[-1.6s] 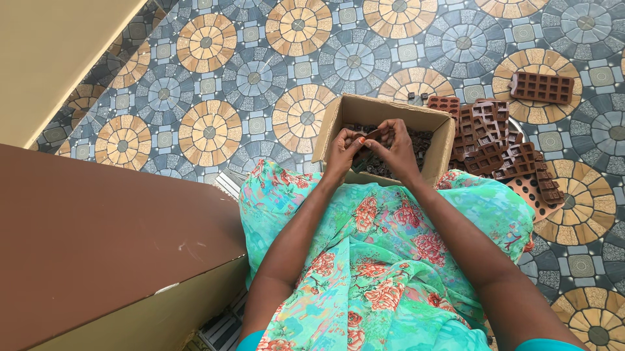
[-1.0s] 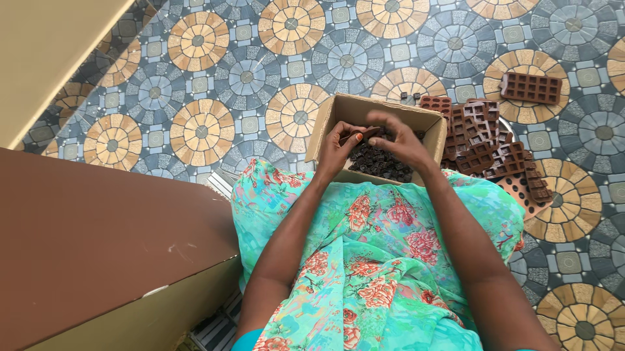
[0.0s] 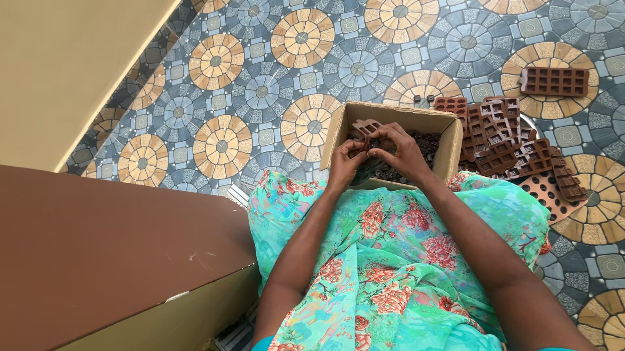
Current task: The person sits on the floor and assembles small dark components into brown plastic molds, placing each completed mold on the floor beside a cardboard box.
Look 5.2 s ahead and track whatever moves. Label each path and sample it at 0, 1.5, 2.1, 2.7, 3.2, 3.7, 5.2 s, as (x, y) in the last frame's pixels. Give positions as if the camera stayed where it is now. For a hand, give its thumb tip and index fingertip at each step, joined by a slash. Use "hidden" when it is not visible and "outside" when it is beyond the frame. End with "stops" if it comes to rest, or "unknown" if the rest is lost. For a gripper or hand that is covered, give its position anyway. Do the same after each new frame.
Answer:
left hand: (370, 154)/(369, 148) (360, 150)/(352, 133) (361, 144)/(361, 135) (361, 142)/(357, 131) (362, 141)/(357, 127) (359, 141)/(355, 129) (367, 148)/(366, 142)
right hand: (372, 153)/(373, 138) (418, 116)/(417, 107) (371, 146)/(383, 138) (376, 145)/(384, 131) (379, 142)/(385, 127) (383, 135)/(377, 127) (397, 120)/(393, 119)

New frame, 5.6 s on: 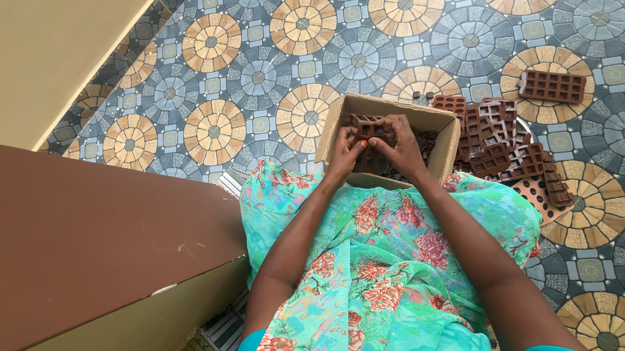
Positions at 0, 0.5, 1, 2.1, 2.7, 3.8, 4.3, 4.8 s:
brown silicone mold with square cavities: (368, 137) (366, 126) (351, 120) (372, 127) (369, 126) (351, 130) (363, 140) (381, 144)
right hand: (373, 141)/(379, 126) (412, 117)/(415, 107) (371, 141)/(379, 122) (388, 129)/(395, 111) (366, 146)/(378, 126) (365, 146)/(374, 132) (374, 138)/(375, 131) (391, 128)/(395, 125)

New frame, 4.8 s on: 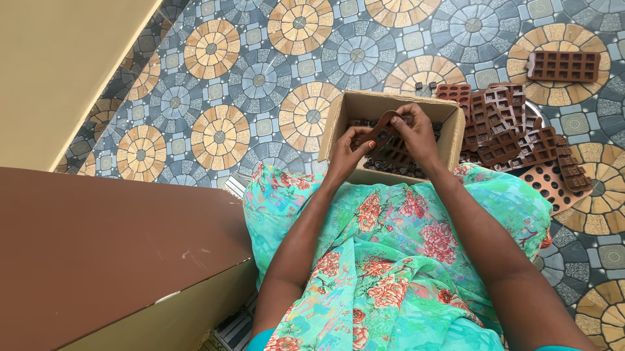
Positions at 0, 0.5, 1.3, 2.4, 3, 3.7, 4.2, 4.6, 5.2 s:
brown silicone mold with square cavities: (383, 137) (373, 150) (364, 123) (379, 139) (365, 144) (365, 128) (356, 124) (380, 127) (524, 72)
left hand: (373, 143)/(369, 130) (364, 136)/(367, 133) (357, 135)/(355, 133) (373, 143)/(359, 119) (360, 137)/(347, 122) (357, 136)/(356, 138) (348, 128)/(347, 129) (363, 126)/(359, 118) (372, 125)/(371, 124)
right hand: (393, 119)/(396, 116) (377, 132)/(379, 118) (362, 146)/(371, 127) (393, 117)/(391, 114) (377, 132)/(377, 121) (362, 145)/(374, 127) (368, 135)/(363, 124) (385, 125)/(391, 110) (555, 80)/(589, 69)

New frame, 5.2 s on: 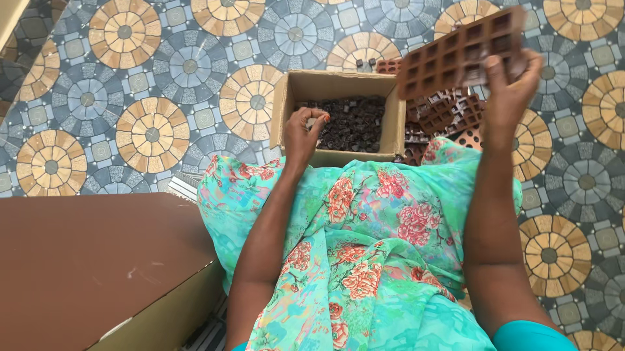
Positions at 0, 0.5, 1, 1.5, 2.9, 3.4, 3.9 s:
brown silicone mold with square cavities: (459, 54) (461, 88) stops
peach silicone mold with round cavities: (470, 138) (470, 138) (470, 138) (483, 143) (327, 92) (327, 68) (334, 98)
left hand: (325, 119)/(323, 118) (320, 111)/(317, 120) (325, 104)/(318, 115) (322, 110)/(319, 110) (302, 76)/(305, 56) (334, 91)/(324, 87) (319, 80)/(318, 84)
right hand: (489, 60)/(516, 48) (461, 177)/(473, 164) (449, 157)/(447, 153) (466, 158)/(468, 157) (351, 57)/(345, 48) (347, 43)/(343, 39) (339, 52)/(335, 49)

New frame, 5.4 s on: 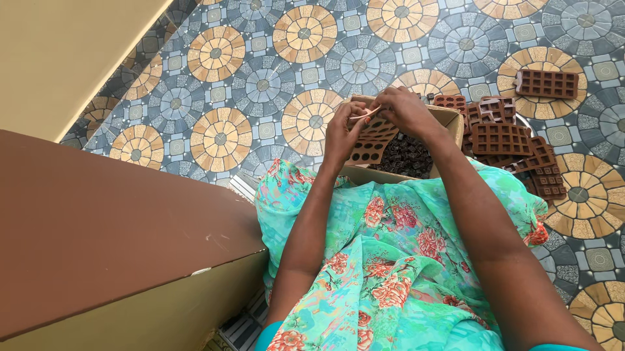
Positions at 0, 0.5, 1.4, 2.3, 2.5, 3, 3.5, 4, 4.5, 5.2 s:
peach silicone mold with round cavities: (371, 137) (362, 126) (372, 127) (362, 134) (357, 133) (365, 125) (381, 134) (372, 130) (370, 134) (366, 136)
left hand: (368, 118)/(364, 113) (353, 109)/(352, 112) (354, 109)/(351, 109) (354, 116)/(355, 118) (349, 113)/(350, 115) (361, 116)/(362, 112) (364, 120)/(355, 116) (369, 117)/(367, 118) (372, 119)/(370, 120) (367, 112)/(365, 114)
right hand: (380, 116)/(374, 108) (357, 123)/(366, 106) (395, 82)/(392, 88) (371, 90)/(381, 82) (356, 122)/(365, 103) (383, 93)/(385, 77) (382, 101)/(385, 98) (372, 114)/(382, 88) (392, 101)/(388, 89) (380, 105)/(378, 102)

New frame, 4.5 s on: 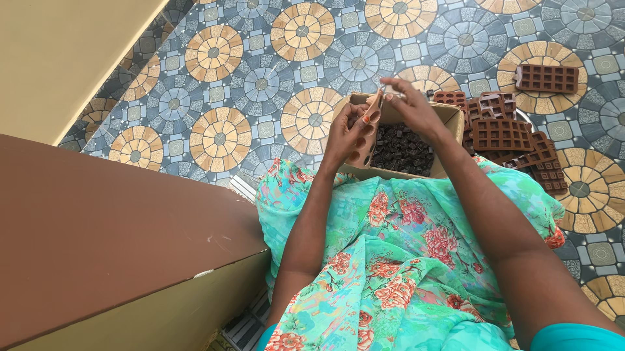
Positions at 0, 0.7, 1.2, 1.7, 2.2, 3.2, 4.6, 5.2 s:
peach silicone mold with round cavities: (365, 132) (362, 133) (360, 133) (367, 136) (387, 106) (387, 104) (373, 108) (365, 106)
left hand: (367, 116)/(365, 117) (362, 109)/(360, 111) (364, 112)/(360, 113) (362, 115)/(360, 101) (362, 117)/(348, 93) (363, 114)/(359, 104) (351, 109)/(352, 99) (333, 103)/(330, 100)
right hand: (387, 98)/(383, 86) (375, 102)/(373, 100) (392, 84)/(387, 80) (371, 107)/(366, 104) (435, 69)/(422, 80) (424, 62)/(427, 63) (398, 85)/(405, 81) (383, 93)/(389, 82)

